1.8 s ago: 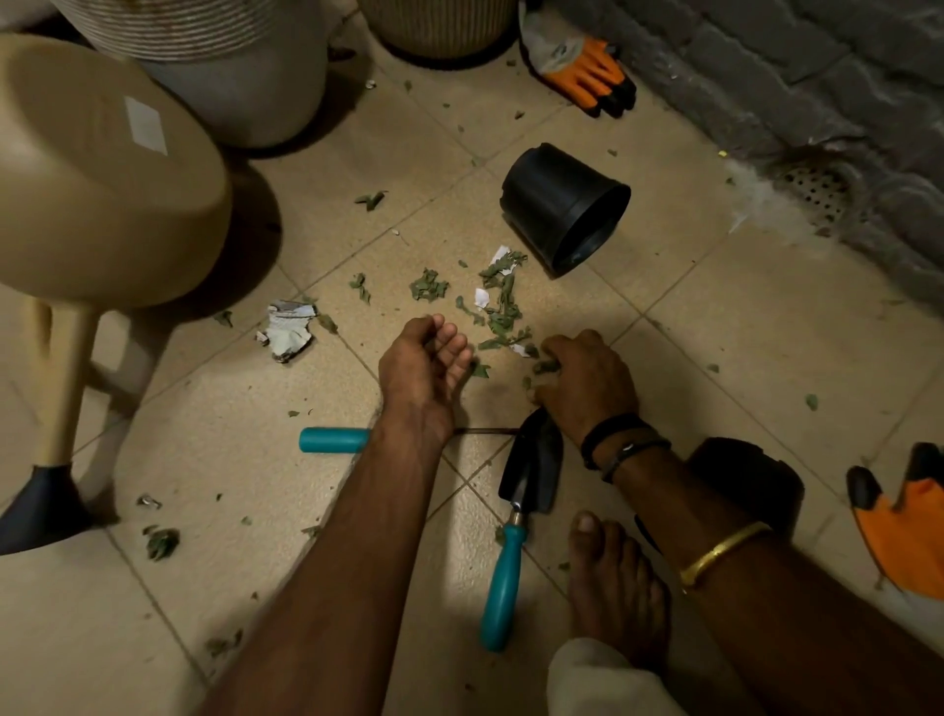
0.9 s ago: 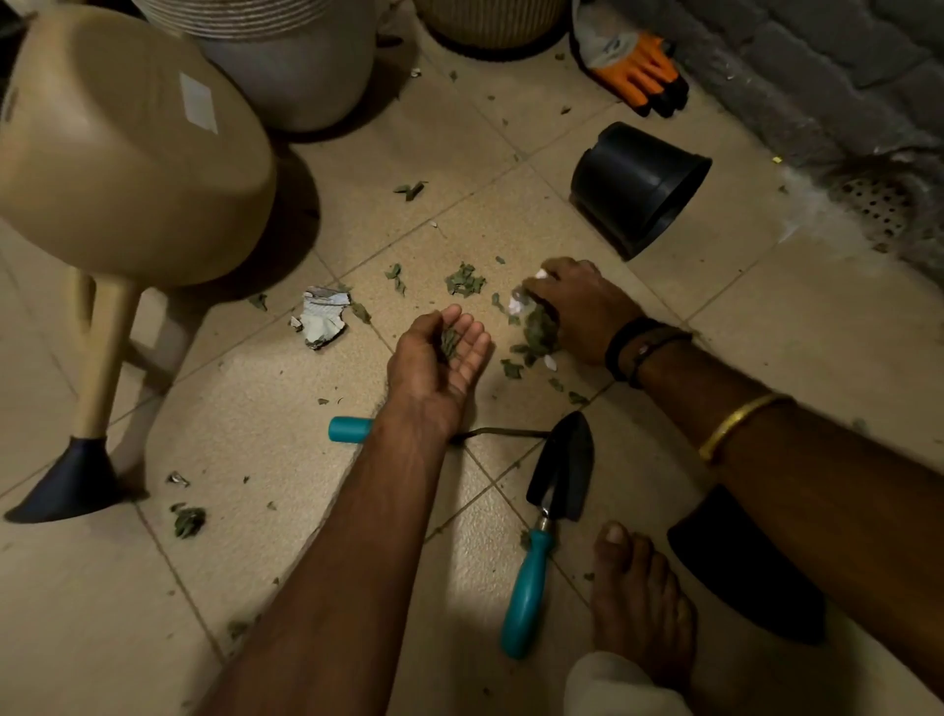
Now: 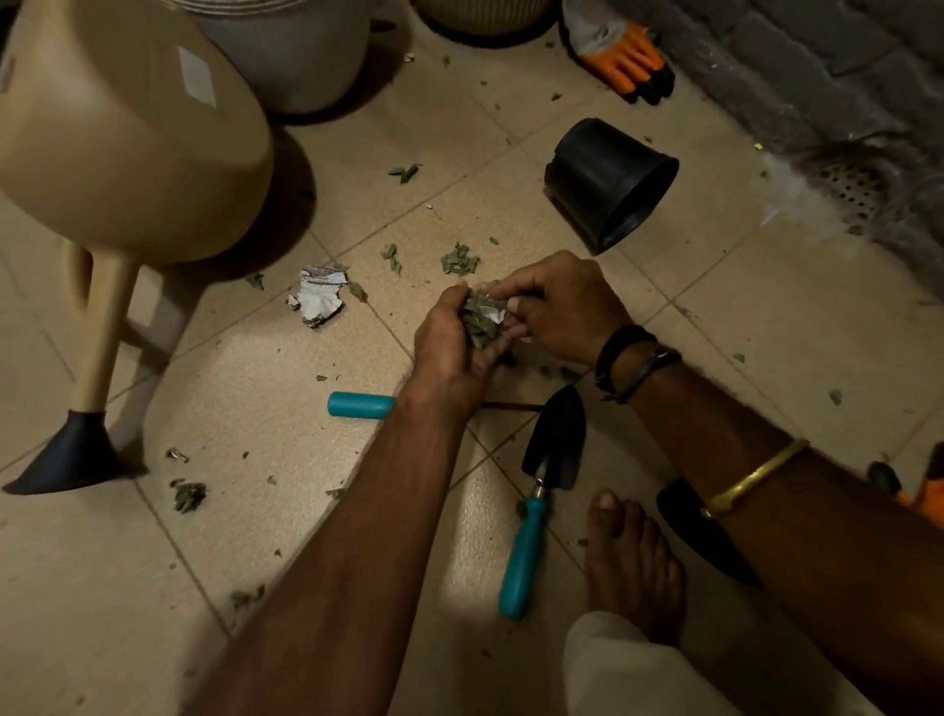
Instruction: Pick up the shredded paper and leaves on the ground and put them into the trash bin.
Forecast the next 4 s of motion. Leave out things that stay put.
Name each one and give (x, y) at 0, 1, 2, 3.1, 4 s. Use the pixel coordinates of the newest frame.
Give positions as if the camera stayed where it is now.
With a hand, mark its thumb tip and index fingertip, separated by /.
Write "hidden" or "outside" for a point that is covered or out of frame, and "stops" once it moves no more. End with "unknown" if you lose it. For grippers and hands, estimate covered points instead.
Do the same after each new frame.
bunch of leaves and shredded paper: (482, 317) (402, 325) (400, 322) (360, 297) (295, 352)
left hand: (471, 287)/(494, 292) (392, 296)/(410, 294) (388, 294)/(408, 291) (359, 264)/(363, 255) (284, 323)/(295, 313)
right hand: (507, 298)/(487, 283) (491, 362)/(508, 310) (503, 296)/(488, 299) (417, 198)/(401, 187) (333, 299)/(322, 283)

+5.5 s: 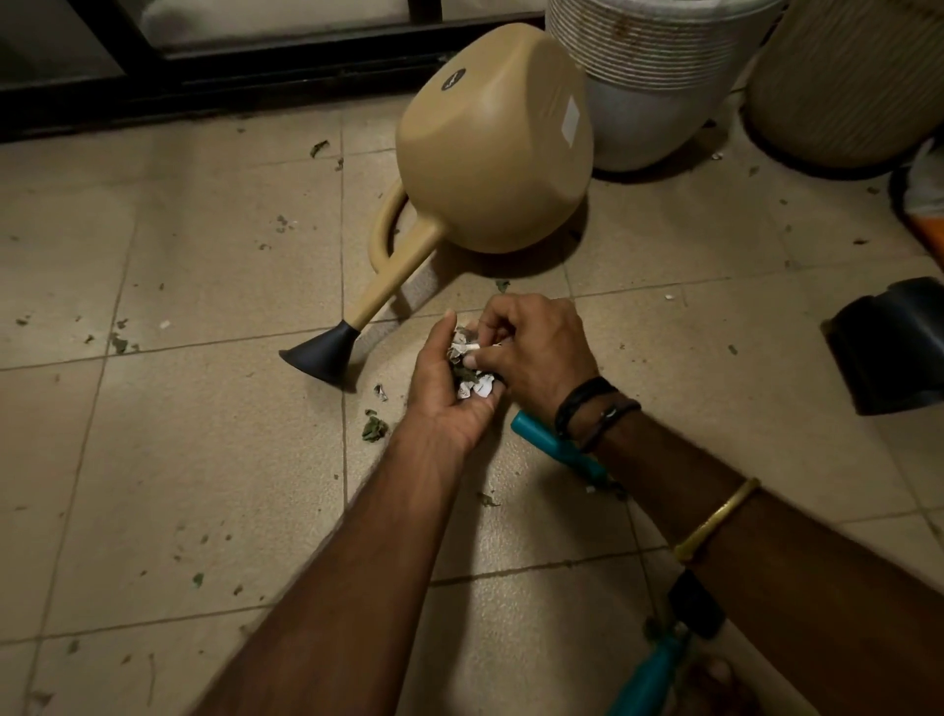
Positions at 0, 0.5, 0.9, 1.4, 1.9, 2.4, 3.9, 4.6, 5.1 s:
bunch of leaves and shredded paper: (469, 366) (397, 396) (308, 422) (304, 415) (343, 426) outside hidden outside outside
left hand: (469, 314)/(500, 324) (396, 348)/(402, 352) (287, 377)/(298, 381) (275, 375)/(283, 380) (226, 297)/(248, 307) unknown
right hand: (466, 358)/(482, 346) (513, 309)/(508, 277) (414, 406)/(409, 361) (407, 457)/(405, 467) (457, 323)/(446, 308) unknown

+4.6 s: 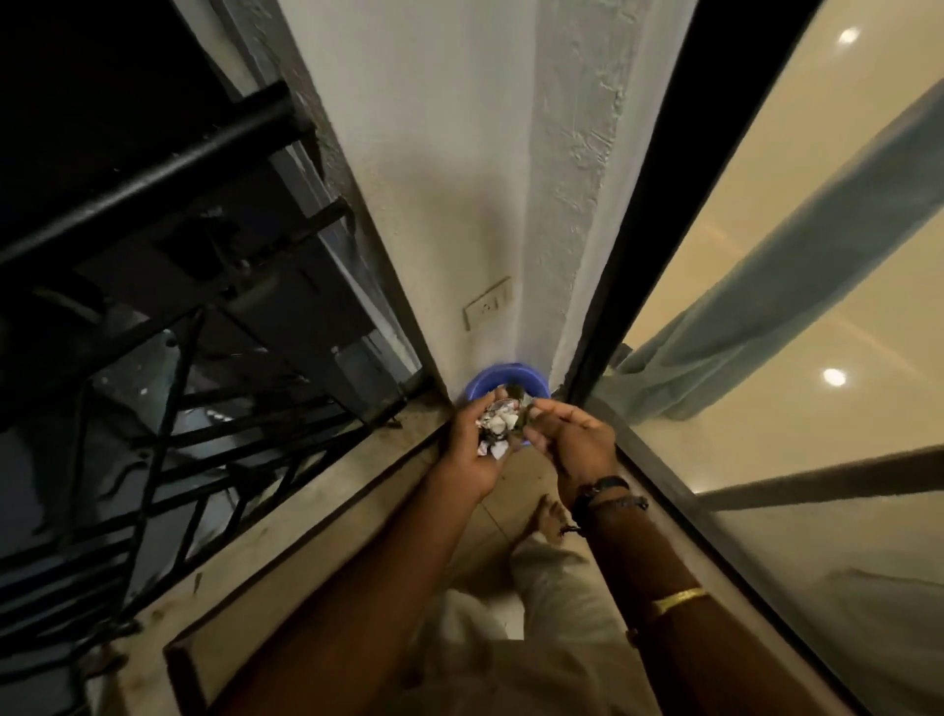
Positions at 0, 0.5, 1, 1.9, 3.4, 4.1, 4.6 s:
left hand: (495, 401)/(516, 401) (501, 376)/(507, 382) (491, 354)/(495, 363) (580, 339)/(579, 348) outside outside outside
right hand: (535, 419)/(533, 409) (516, 385)/(512, 381) (532, 373)/(531, 369) (600, 385)/(608, 375) outside outside outside

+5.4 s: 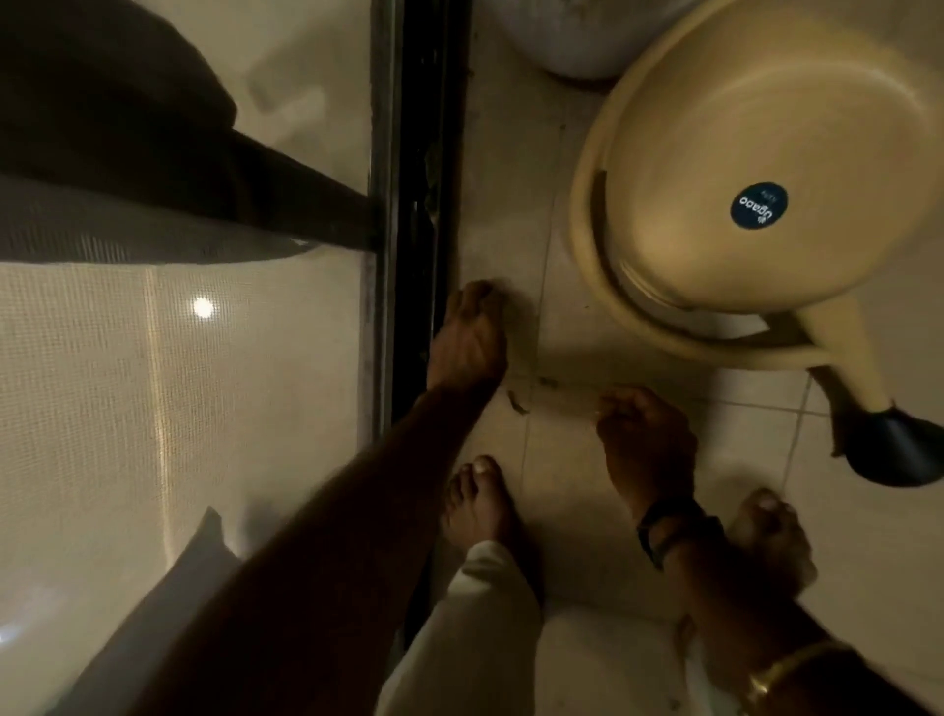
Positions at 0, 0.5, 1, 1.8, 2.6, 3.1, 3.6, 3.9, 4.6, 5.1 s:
small white paper scrap: (523, 311) (543, 389) (657, 410) outside hidden hidden hidden outside hidden hidden
left hand: (510, 319)/(508, 290) (524, 415)/(526, 405) (577, 417)/(581, 394) unknown
right hand: (602, 414)/(595, 393) (559, 396)/(553, 399) (659, 416)/(663, 412) unknown

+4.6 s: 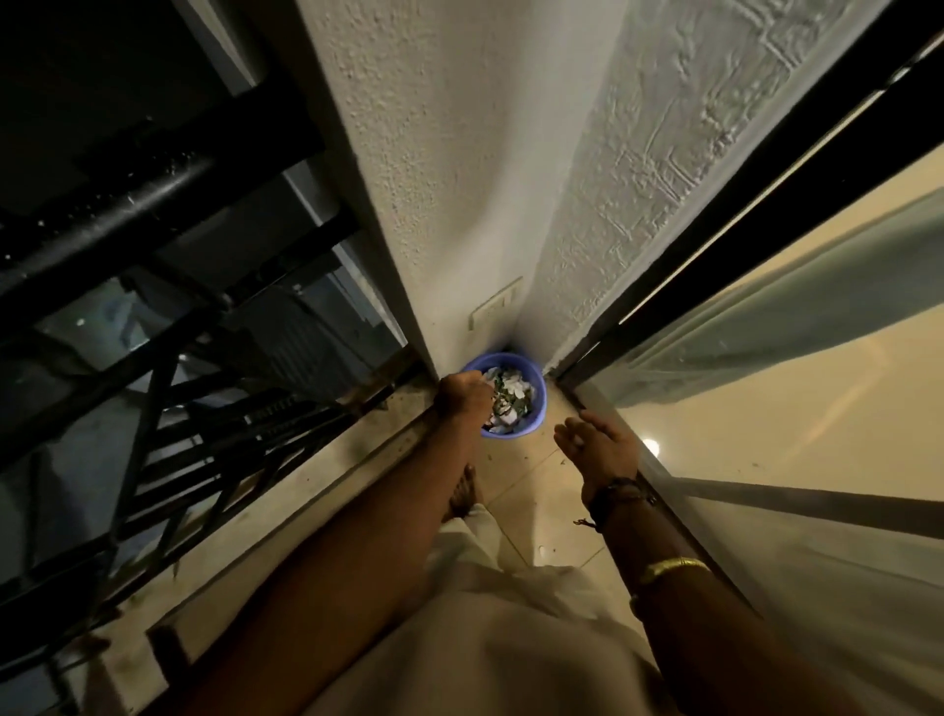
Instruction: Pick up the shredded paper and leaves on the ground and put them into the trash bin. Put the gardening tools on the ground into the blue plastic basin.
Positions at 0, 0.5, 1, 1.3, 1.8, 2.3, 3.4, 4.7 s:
left hand: (490, 387)/(482, 384) (619, 423)/(631, 431) outside outside outside outside outside outside
right hand: (576, 428)/(579, 418) (691, 493)/(695, 482) outside outside outside outside outside outside

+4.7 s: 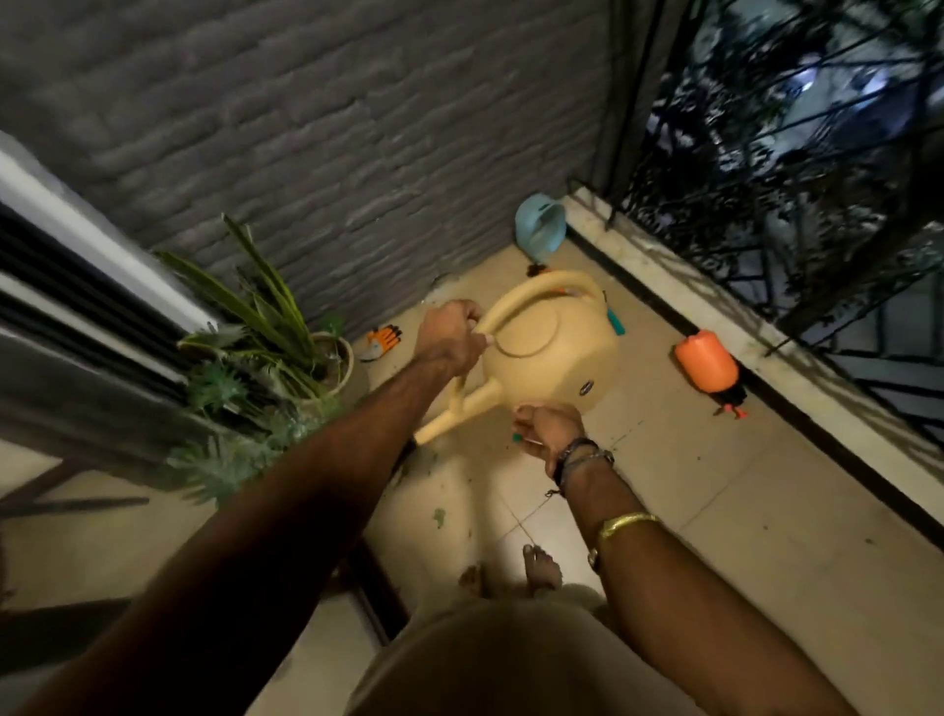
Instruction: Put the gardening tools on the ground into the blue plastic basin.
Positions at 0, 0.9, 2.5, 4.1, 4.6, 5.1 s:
tan watering can: (549, 351) (803, 554) outside hidden outside outside
left hand: (492, 335)/(485, 324) (878, 516)/(918, 516) outside unknown
right hand: (520, 416)/(512, 412) (914, 574)/outside outside unknown

